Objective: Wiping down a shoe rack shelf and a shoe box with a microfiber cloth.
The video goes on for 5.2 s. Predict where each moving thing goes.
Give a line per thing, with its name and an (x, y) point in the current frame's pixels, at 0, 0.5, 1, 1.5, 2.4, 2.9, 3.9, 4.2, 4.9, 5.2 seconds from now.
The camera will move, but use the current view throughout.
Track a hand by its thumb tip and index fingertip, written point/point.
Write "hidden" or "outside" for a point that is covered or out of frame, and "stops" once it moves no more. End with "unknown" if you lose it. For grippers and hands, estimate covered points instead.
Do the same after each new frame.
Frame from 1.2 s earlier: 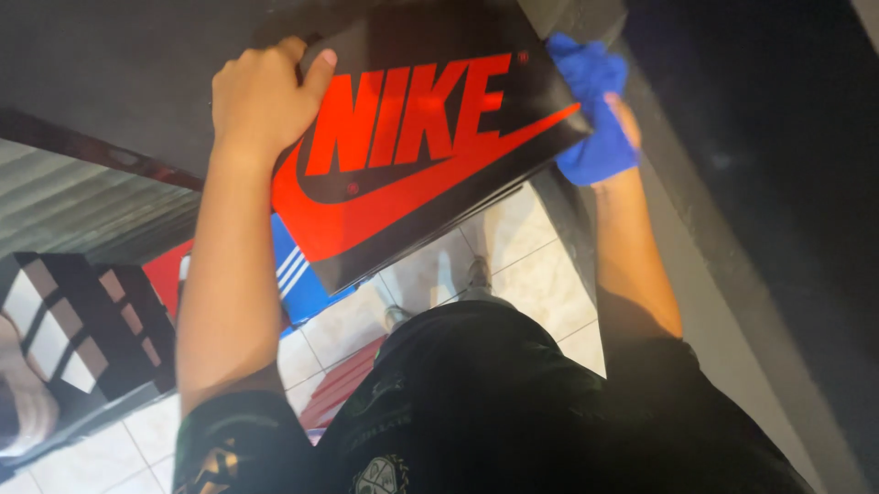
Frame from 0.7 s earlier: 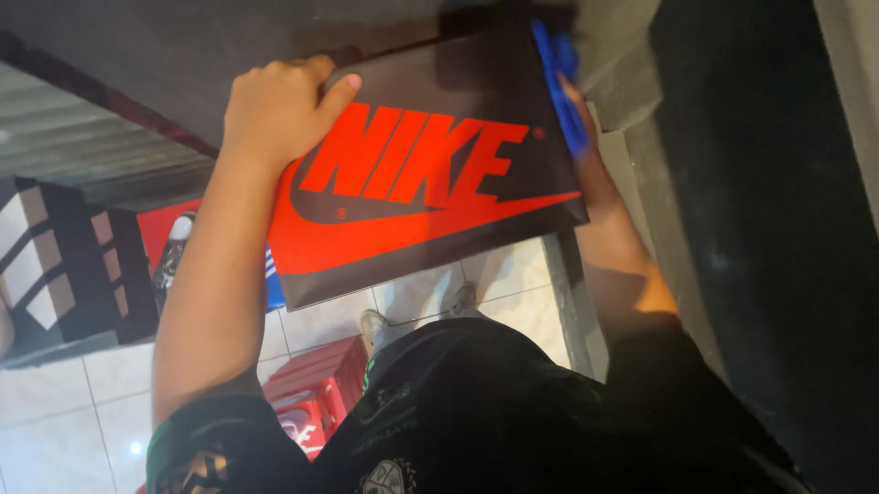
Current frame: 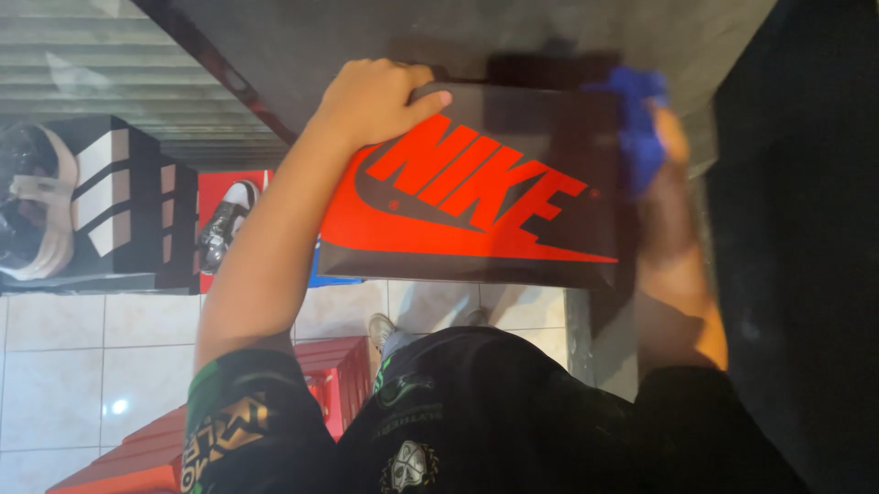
blue microfiber cloth: (636, 126) (510, 150) (480, 101) (528, 123) (409, 115) (586, 120) (487, 122) (542, 126) (355, 232) (368, 140)
black Nike shoe box with red logo: (470, 185) (502, 199) stops
left hand: (447, 95)/(418, 95) (468, 96)/(471, 69) (542, 156)/(559, 96) (589, 110)/(551, 105) (476, 97)/(450, 105) (655, 112)/(616, 116) (558, 109)/(518, 125) (609, 130)/(583, 118) (361, 212)/(355, 164) (369, 145)/(368, 103)
right hand: (633, 110)/(632, 112) (547, 204)/(534, 139) (559, 237)/(598, 146) (549, 252)/(567, 173) (567, 251)/(586, 175) (572, 250)/(588, 175) (577, 264)/(595, 188) (581, 262)/(600, 184) (585, 241)/(608, 161) (589, 241)/(607, 164)

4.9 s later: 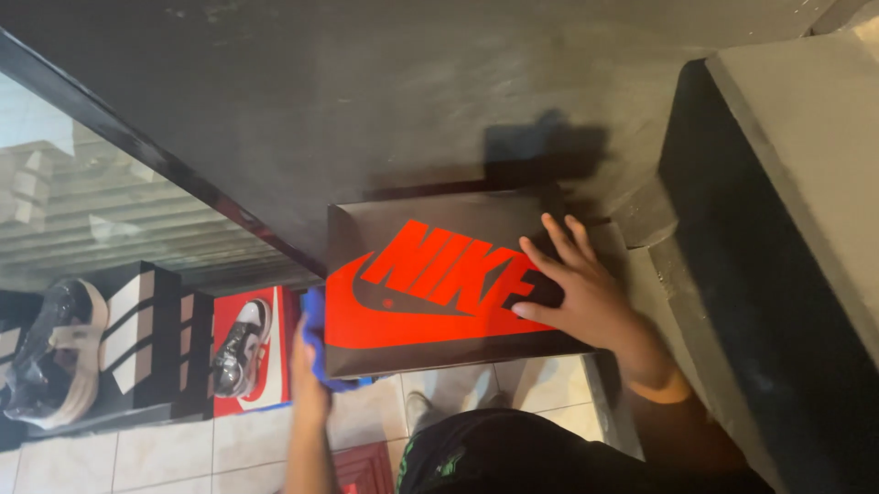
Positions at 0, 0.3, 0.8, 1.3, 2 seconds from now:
blue microfiber cloth: (319, 339) (329, 257) (327, 325) (331, 355) (335, 353)
black Nike shoe box with red logo: (453, 281) (453, 281) (453, 281) (453, 281) (460, 300)
left hand: (318, 325)/(317, 281) (329, 262)/(327, 227) (326, 330)/(326, 285) (321, 361)/(324, 313) (332, 351)/(314, 309)
right hand: (517, 313)/(521, 245) (524, 311)/(524, 245) (520, 316)/(519, 250) (524, 307)/(522, 242) (544, 280)/(547, 224)

